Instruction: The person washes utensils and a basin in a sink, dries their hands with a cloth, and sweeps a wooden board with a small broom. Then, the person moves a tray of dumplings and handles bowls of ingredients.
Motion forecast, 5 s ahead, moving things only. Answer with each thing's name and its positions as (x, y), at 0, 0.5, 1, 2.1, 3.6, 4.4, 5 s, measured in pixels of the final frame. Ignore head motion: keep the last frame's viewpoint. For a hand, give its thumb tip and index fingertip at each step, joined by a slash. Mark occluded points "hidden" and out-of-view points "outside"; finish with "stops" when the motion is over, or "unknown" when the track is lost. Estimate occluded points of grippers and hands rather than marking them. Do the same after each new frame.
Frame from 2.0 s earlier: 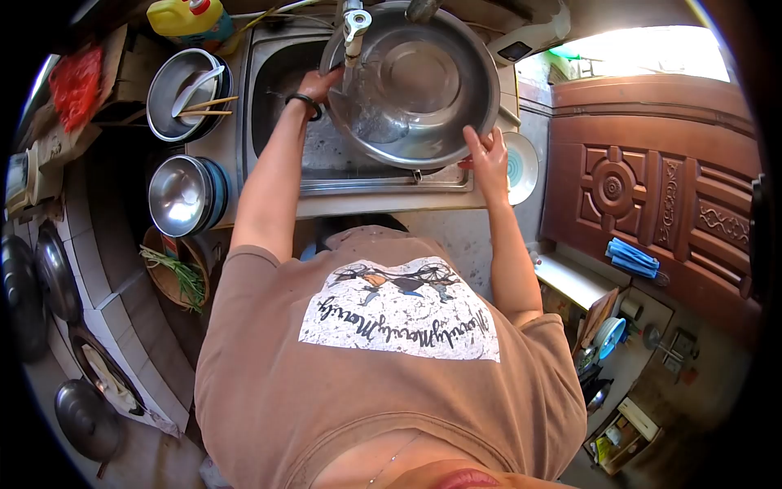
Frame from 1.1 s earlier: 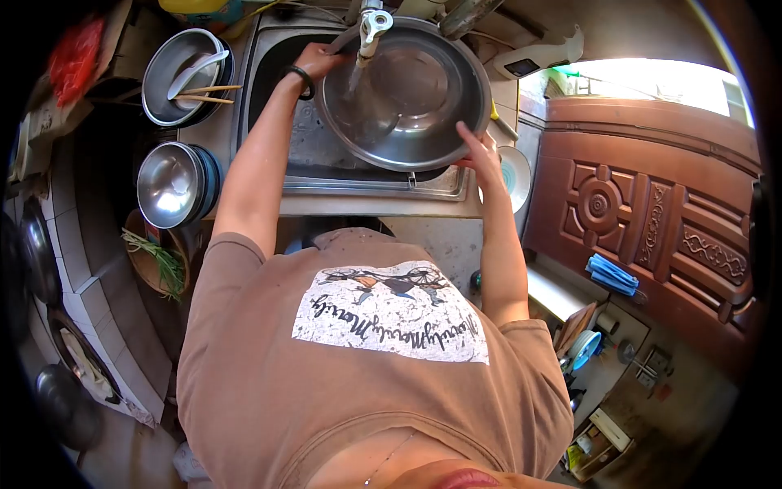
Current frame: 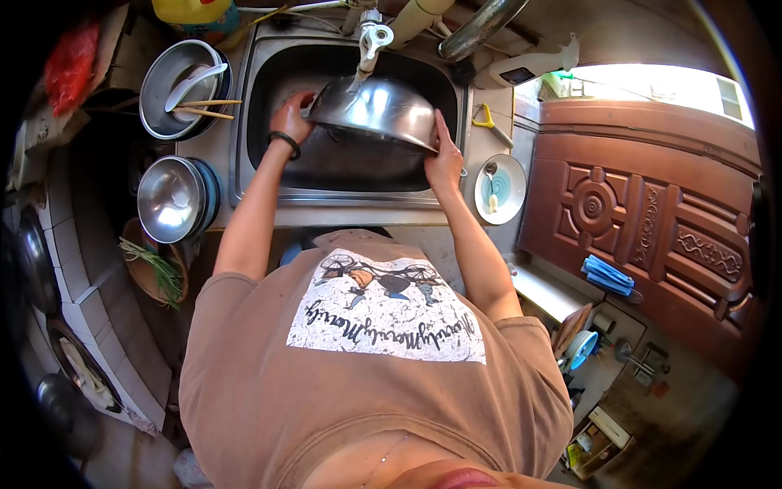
large steel basin: (375, 114) (353, 120) (415, 157) (283, 320) hidden hidden hidden
long steel ladle: hidden (396, 175) (396, 175) (396, 175) (352, 137) (433, 144) (411, 141)
left hand: (313, 113)/(308, 92) (312, 176)/(296, 125) (339, 187)/(336, 154) (305, 329)/(311, 325) (320, 214)/(321, 214) (365, 126)/(359, 123) (331, 141)/(337, 143)
right hand: (432, 147)/(439, 113) (419, 111)/(414, 85) (473, 168)/(483, 145) (421, 232)/(409, 222) (404, 170)/(392, 150) (445, 196)/(447, 185) (429, 189)/(432, 178)

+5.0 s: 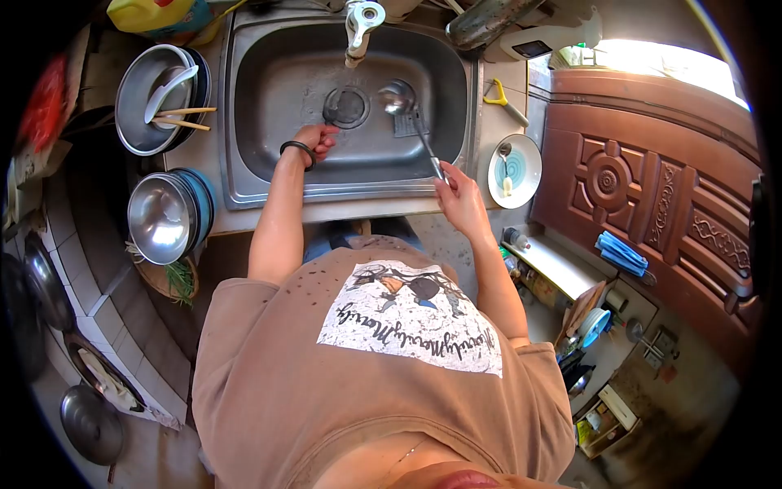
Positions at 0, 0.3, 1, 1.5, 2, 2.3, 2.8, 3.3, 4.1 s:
long steel ladle: (417, 127) (382, 123) (356, 140) (372, 141) (455, 193) (463, 219) (522, 325) (540, 347) (592, 309)
small metal spoon: hidden (325, 119) (294, 138) (262, 95) outside (472, 174) (521, 296) (531, 331) (595, 318)
left hand: (330, 128)/(336, 130) (328, 129)/(339, 128) (289, 157)/(285, 159) (276, 135)/(273, 133) (356, 15)/outside (327, 41)/(308, 33) (530, 293)/(517, 295) (535, 329)/(521, 327) (589, 320)/(584, 321)
right hand: (439, 179)/(441, 165) (406, 170)/(409, 157) (386, 176)/(383, 161) (426, 187)/(411, 163) (467, 266)/(481, 243) (470, 280)/(485, 262) (492, 359)/(498, 356) (517, 370)/(515, 366) (598, 322)/(597, 320)

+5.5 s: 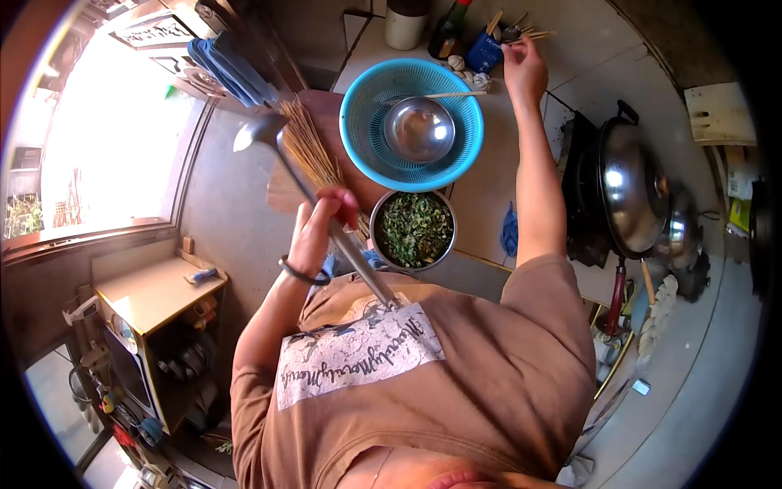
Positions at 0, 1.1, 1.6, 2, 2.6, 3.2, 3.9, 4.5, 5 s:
long steel ladle: (308, 196) (433, 110) hidden hidden hidden hidden hidden (462, 138) (462, 138)
white plate with blue center: (125, 334) (125, 334) (125, 334) (124, 337) (106, 358) (105, 375) (115, 352) (123, 341) (96, 348)
spoon with cream handle: (126, 338) (126, 338) (126, 338) (126, 338) (115, 351) (101, 368) (126, 334) (124, 334) hidden
left hand: (334, 199)/(351, 204) (195, 322)/(197, 325) (149, 363)/(153, 361) (134, 347)/(137, 347) (121, 364)/(121, 362) (120, 370)/(121, 369) (132, 349)/(133, 349) (133, 346)/(137, 352) (142, 239)/(143, 234)
right hand: (501, 48)/(511, 45) (446, 131)/(446, 114) (129, 323)/(126, 321) (127, 349)/(122, 341) (112, 361)/(110, 356) (100, 383)/(98, 379) (126, 349)/(124, 344) (167, 329)/(172, 323) (206, 319)/(211, 308)

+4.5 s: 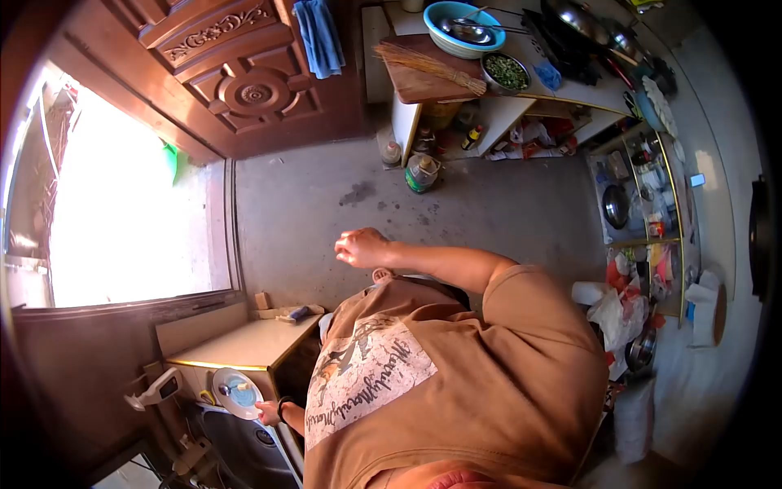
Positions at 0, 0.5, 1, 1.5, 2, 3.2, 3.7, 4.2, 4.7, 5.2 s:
white plate with blue center: (237, 392) (211, 350) hidden hidden hidden hidden hidden hidden hidden hidden
blue hand towel: (318, 37) (318, 37) (320, 33) outside (376, 26) (410, 115) (395, 50) (395, 51) (376, 50) (409, 16)
left hand: (253, 399)/(261, 407) (301, 131)/(298, 130) (322, 46)/(316, 50) outside (334, 28)/(346, 21) (364, 98)/(365, 100) (400, 67)/(401, 69) (413, 55)/(419, 63) (390, 43)/(399, 50) (375, 28)/(387, 36)
right hand: (339, 262)/(341, 256) (397, 204)/(397, 192) (351, 105)/(354, 98) (281, 13)/(285, 8) (411, 30)/(415, 31) (396, 112)/(400, 125) (391, 75)/(401, 70) (371, 90)/(378, 79) (365, 86)/(368, 88) (353, 9)/(354, 7)

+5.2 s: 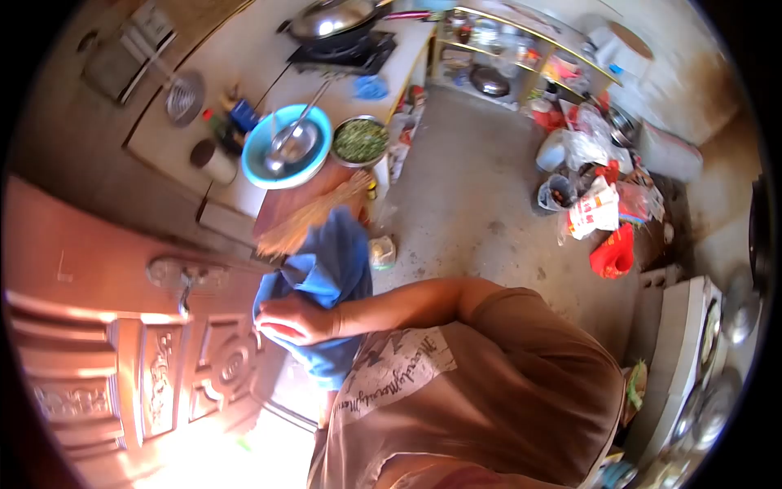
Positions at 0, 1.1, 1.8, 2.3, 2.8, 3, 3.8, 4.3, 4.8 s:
blue hand towel: (320, 291) (262, 371) (244, 290) stops
left hand: (295, 310)/(310, 302) (221, 374)/(223, 369) (317, 338)/(317, 333) unknown
right hand: (265, 328)/(263, 327) (193, 382)/(199, 374) (267, 273)/(267, 264) (531, 267)/(487, 294) (575, 49)/(560, 57) (539, 4)/(530, 12) (514, 13)/(512, 16) (516, 4)/(516, 4) (541, 14)/(540, 14)

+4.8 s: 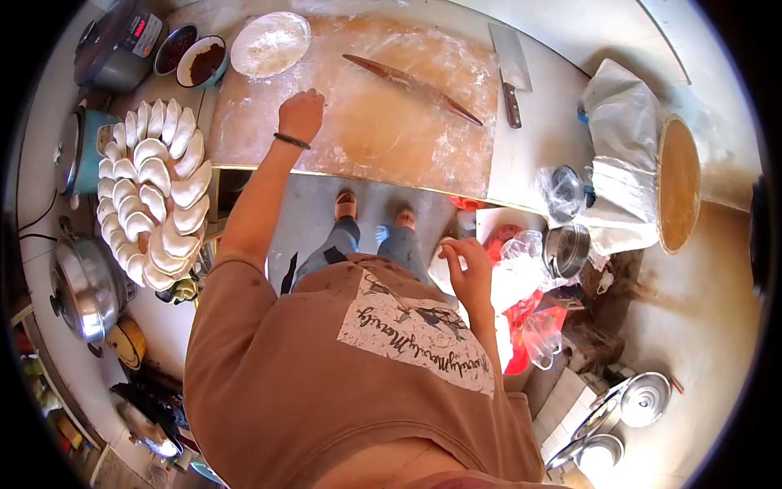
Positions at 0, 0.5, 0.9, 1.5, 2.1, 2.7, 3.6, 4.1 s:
tapered wooden rolling pin: (412, 88) (412, 88) (405, 82) (536, 165) hidden hidden hidden hidden
small straw broom: hidden hidden hidden hidden hidden (249, 482) outside (251, 481)
left hand: (318, 107)/(317, 106) (334, 102)/(332, 102) (322, 226)/(315, 229) (326, 411)/(328, 411) (307, 444)/(309, 443) (267, 481)/(273, 478) outside (263, 488)/(268, 486)
right hand: (448, 249)/(448, 245) (498, 159)/(498, 155) (459, 121)/(460, 99) (523, 182)/(526, 175) (468, 192)/(471, 181) (343, 354)/(345, 345) (346, 367)/(354, 363) (354, 383)/(362, 384)

